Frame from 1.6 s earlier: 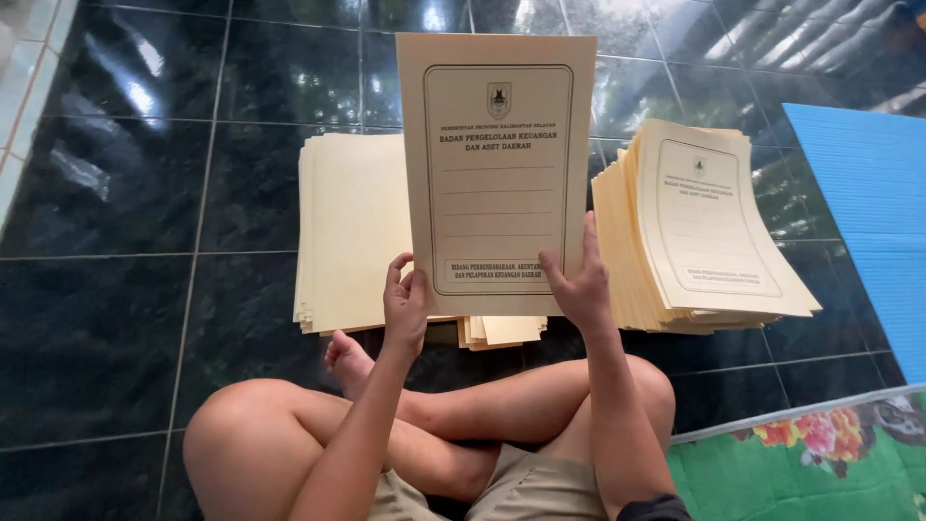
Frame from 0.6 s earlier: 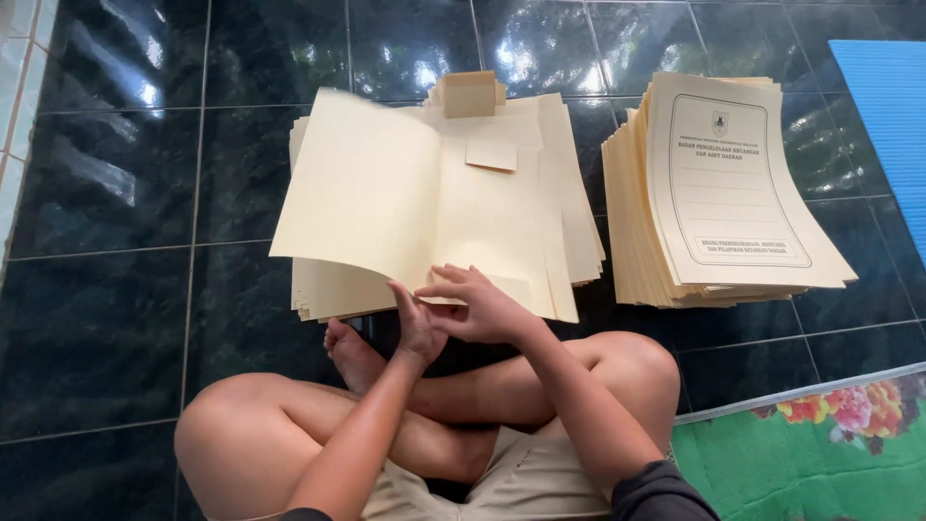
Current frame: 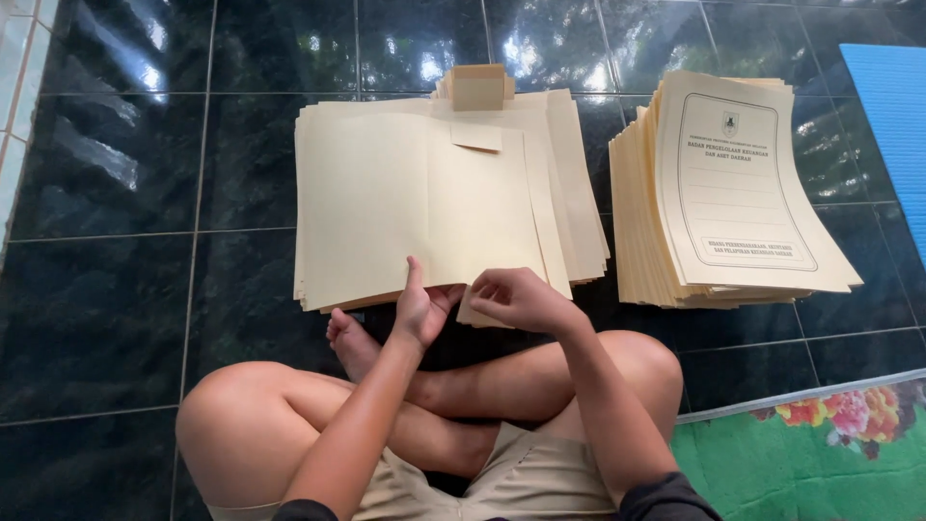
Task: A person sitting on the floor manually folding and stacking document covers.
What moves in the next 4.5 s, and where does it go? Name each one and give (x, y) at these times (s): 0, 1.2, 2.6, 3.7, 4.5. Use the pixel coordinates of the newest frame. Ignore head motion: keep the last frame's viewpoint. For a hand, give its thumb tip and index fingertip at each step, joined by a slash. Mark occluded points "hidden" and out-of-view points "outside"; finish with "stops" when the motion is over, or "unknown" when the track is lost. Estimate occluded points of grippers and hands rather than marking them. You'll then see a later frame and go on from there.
cream printed document folder: (428, 210) (397, 201) (419, 201) (400, 204) (404, 205)
left hand: (408, 256)/(440, 251) (376, 251)/(392, 271) (485, 318)/(516, 297) (478, 314)/(489, 287) (477, 312)/(486, 284)
right hand: (478, 306)/(476, 296) (513, 255)/(526, 232) (551, 197)/(562, 184) (443, 191)/(460, 171) (417, 156)/(436, 129)

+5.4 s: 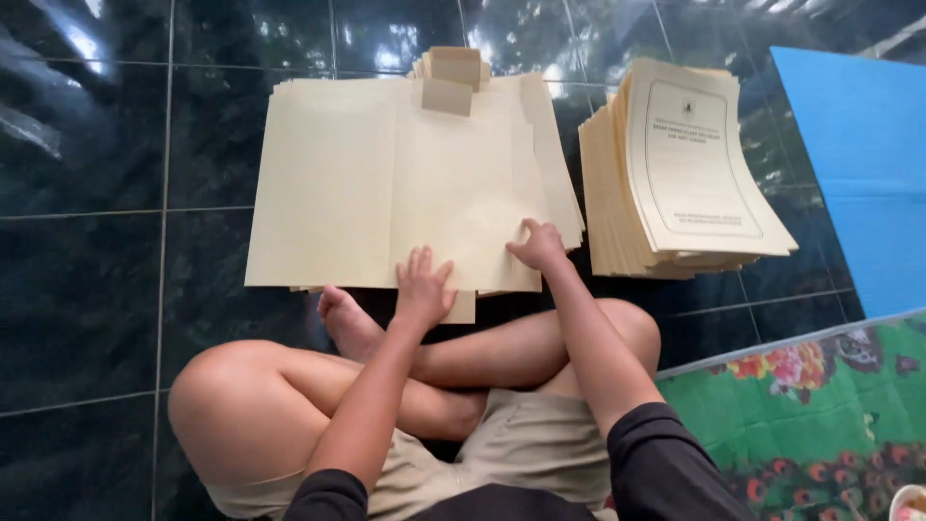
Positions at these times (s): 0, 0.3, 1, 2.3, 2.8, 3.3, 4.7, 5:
cream printed document folder: (395, 200) (395, 194) (416, 174) (336, 190) stops
cream printed document folder: (697, 159) (697, 159) (697, 159) (659, 181) (653, 174) (658, 174) (434, 189) (400, 191)
left hand: (455, 291)/(450, 265) (450, 290)/(429, 259) (465, 270)/(443, 246) (646, 227)/(634, 236) (659, 231)/(619, 209) (638, 226)/(604, 195) (462, 308)/(396, 228) (377, 242)/(372, 241)
right hand: (505, 247)/(524, 225) (522, 239)/(542, 223) (546, 208)/(557, 198) (726, 205)/(726, 208) (699, 207)/(703, 211) (703, 199)/(700, 202) (461, 219)/(451, 185) (430, 248)/(431, 223)

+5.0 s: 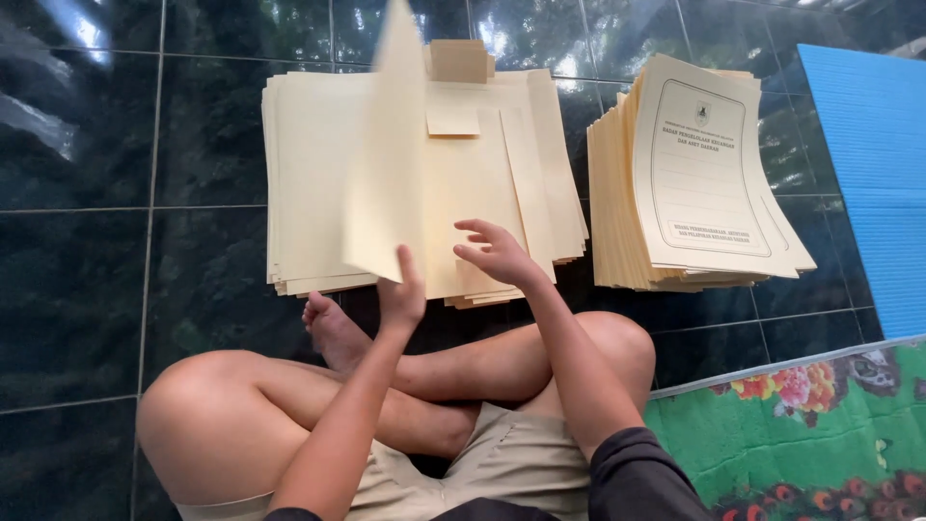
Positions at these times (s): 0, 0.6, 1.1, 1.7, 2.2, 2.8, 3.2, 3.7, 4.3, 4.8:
cream printed document folder: (422, 188) (418, 195) (418, 193) (415, 189) (420, 181) (413, 171) (414, 173) (406, 169) (391, 194) (391, 202)
left hand: (404, 247)/(397, 243) (430, 255)/(402, 217) (465, 306)/(460, 265) (462, 287)/(453, 250) (468, 275)/(447, 255) (451, 269)/(440, 236) (459, 271)/(448, 238) (443, 261)/(431, 243) (443, 295)/(427, 276) (451, 311)/(455, 264)
right hand: (457, 253)/(457, 226) (472, 242)/(498, 224) (511, 238)/(537, 223) (484, 273)/(489, 261) (494, 268)/(480, 262) (469, 291)/(467, 259) (465, 268)/(468, 247) (460, 254)/(472, 232) (487, 233)/(513, 216) (498, 197)/(513, 185)

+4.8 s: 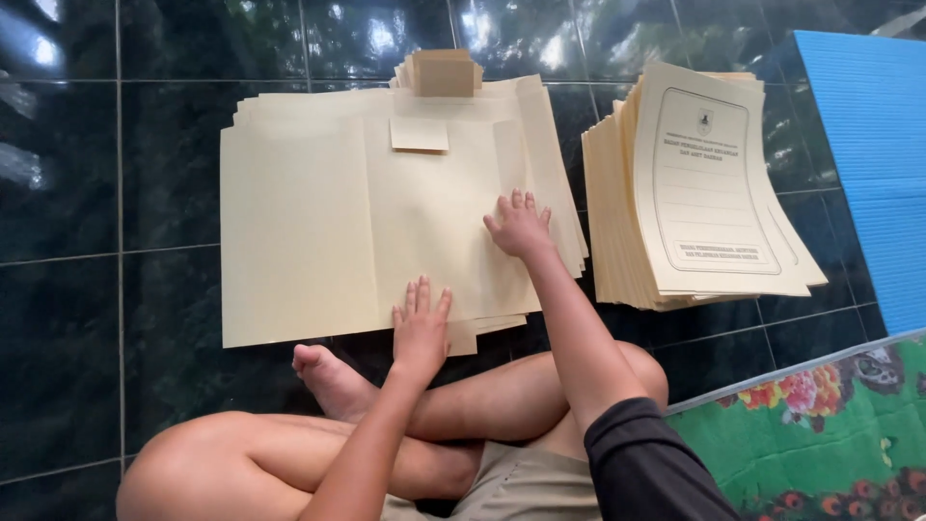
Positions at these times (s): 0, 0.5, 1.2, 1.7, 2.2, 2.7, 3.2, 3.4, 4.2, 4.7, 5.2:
cream printed document folder: (373, 227) (373, 223) (376, 223) (378, 221) (375, 220) (382, 224) (383, 226) (382, 235) (430, 201) (359, 214) (359, 214)
left hand: (443, 344)/(445, 292) (449, 344)/(448, 292) (454, 344)/(448, 297) (457, 337)/(452, 294) (443, 334)/(454, 295) (458, 343)/(455, 295) (456, 345)/(452, 293) (460, 354)/(452, 296) (450, 329)/(448, 302) (598, 287)/(599, 281) (678, 270)/(660, 275)
right hand: (488, 216)/(503, 200) (481, 162)/(495, 149) (469, 186)/(460, 161) (411, 172)/(433, 153) (380, 157)/(404, 128) (382, 164)/(431, 129) (435, 257)/(482, 199) (483, 254)/(506, 238) (569, 225)/(574, 217) (679, 219)/(683, 211) (753, 230)/(737, 221)

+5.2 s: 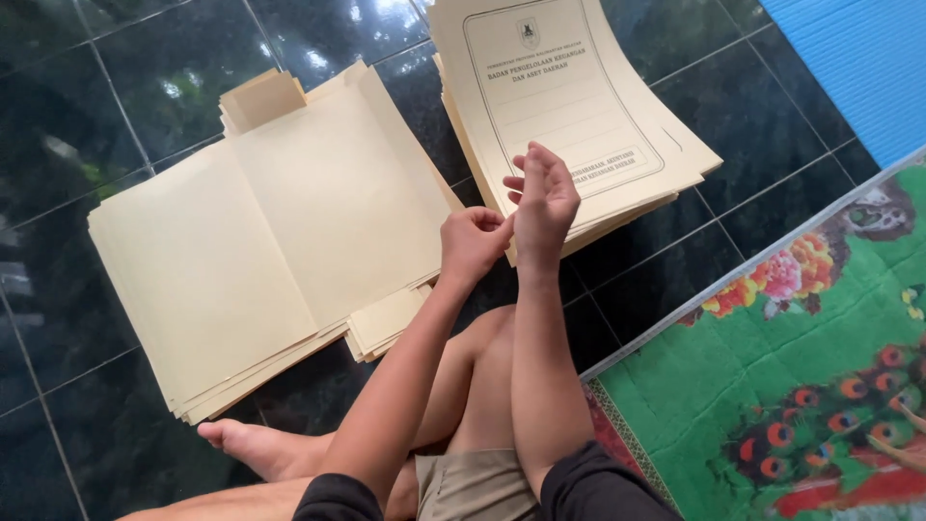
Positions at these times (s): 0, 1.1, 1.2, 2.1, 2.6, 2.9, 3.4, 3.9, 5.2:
cream printed document folder: (554, 109) (395, 139) (352, 156) (299, 216) (290, 221) (305, 237) (289, 243) (276, 239) (289, 253)
left hand: (516, 217)/(506, 228) (289, 280)/(304, 265) (261, 309)/(271, 291) (351, 403)/(268, 328) (328, 400)/(244, 340) (155, 391)/(103, 373) (328, 372)/(297, 336) (325, 366)/(303, 330) (273, 365)/(279, 328)
right hand: (533, 153)/(528, 146) (447, 191)/(477, 161) (438, 193)/(460, 165) (328, 250)/(350, 259) (310, 248)/(319, 258) (340, 224)/(343, 242) (364, 223)/(370, 214) (364, 211)/(376, 202) (348, 229)/(351, 217)

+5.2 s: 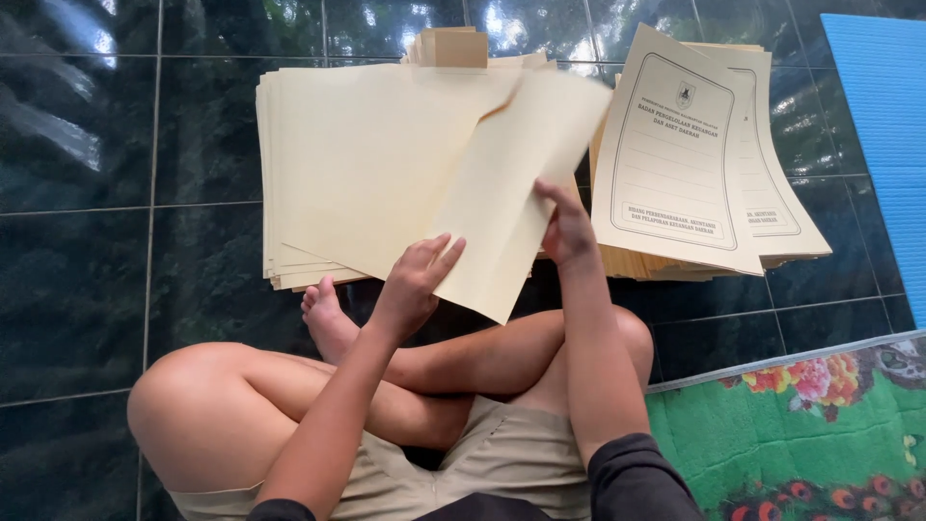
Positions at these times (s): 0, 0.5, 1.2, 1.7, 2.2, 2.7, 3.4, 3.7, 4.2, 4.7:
cream printed document folder: (441, 188) (452, 208) (434, 172) (427, 173) (441, 181) (430, 200) (432, 204) (435, 206) (440, 197) (444, 210)
left hand: (433, 268)/(466, 238) (447, 292)/(487, 279) (477, 292)/(473, 235) (475, 280)/(471, 237) (483, 301)/(473, 261) (478, 315)/(472, 275) (475, 302)/(473, 280) (473, 303)/(470, 276) (466, 312)/(475, 279) (447, 305)/(476, 273)
right hand: (543, 186)/(540, 178) (624, 157)/(605, 147) (528, 202)/(537, 186) (527, 206)/(537, 189) (544, 232)/(575, 180) (472, 205)/(484, 183) (459, 136)/(477, 122) (457, 143)/(471, 122) (459, 154)/(472, 131) (483, 266)/(484, 221)

